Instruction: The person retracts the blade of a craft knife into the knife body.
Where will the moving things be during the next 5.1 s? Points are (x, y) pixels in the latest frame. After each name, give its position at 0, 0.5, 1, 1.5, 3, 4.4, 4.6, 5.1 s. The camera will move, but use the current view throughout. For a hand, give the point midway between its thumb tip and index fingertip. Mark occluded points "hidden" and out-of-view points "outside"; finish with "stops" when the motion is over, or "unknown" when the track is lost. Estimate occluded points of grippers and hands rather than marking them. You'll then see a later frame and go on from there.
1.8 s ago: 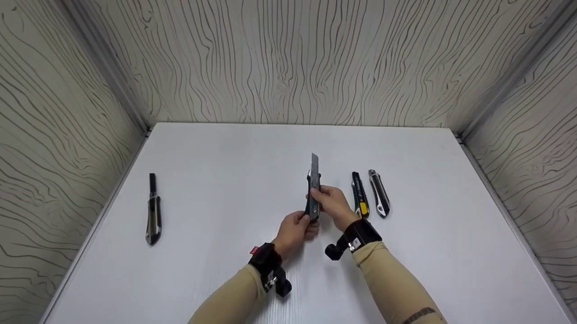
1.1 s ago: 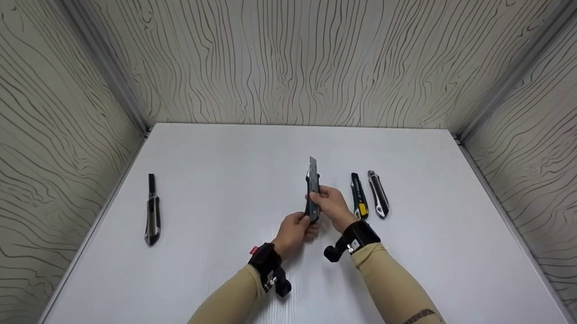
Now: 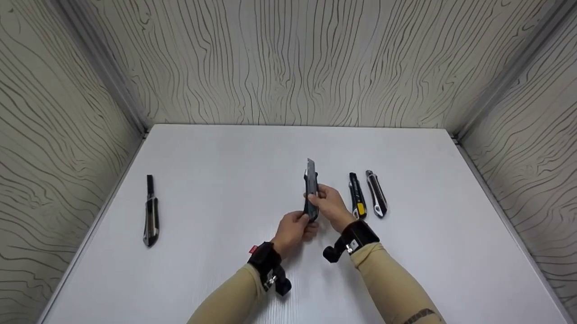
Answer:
green and gray craft knife: (311, 192) (310, 192) (310, 192) (310, 192) (310, 191) (332, 195) (338, 195) (342, 194)
left hand: (319, 225) (317, 224) (317, 224) (317, 224) (316, 222) (333, 222) (337, 221) (341, 221)
right hand: (316, 199) (316, 199) (316, 199) (315, 199) (315, 200) (335, 203) (341, 203) (345, 202)

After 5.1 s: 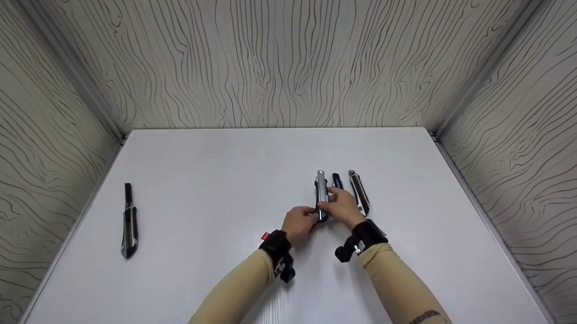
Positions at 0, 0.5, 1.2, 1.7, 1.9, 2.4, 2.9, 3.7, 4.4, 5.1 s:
green and gray craft knife: (322, 196) (315, 196) (310, 198) stops
silver and black craft knife with dark blade: (130, 225) (130, 225) (130, 225) (130, 225) (130, 225) (130, 225) (130, 225) (130, 225) (116, 220) (137, 212)
left hand: (325, 222) (321, 221) (316, 223) (312, 222) (310, 222) (302, 219) (272, 216) (175, 222) (138, 239) (158, 231)
right hand: (329, 203) (328, 203) (327, 205) (328, 212) (330, 213) (329, 209) (307, 207) (261, 224) (257, 227) (264, 226)

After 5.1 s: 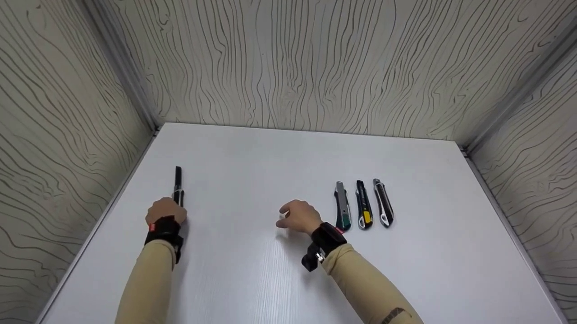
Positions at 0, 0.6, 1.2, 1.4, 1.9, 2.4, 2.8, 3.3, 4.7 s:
silver and black craft knife with dark blade: (179, 200) (224, 189) (279, 191) (290, 196) (305, 200) (311, 205) (316, 204) stops
left hand: (184, 221) (223, 213) (275, 216) (287, 219) (302, 226) (307, 231) (313, 238) (317, 236) (322, 242)
right hand: (286, 226) (292, 224) (304, 211) (302, 207) (307, 204) (312, 204) (316, 201) stops

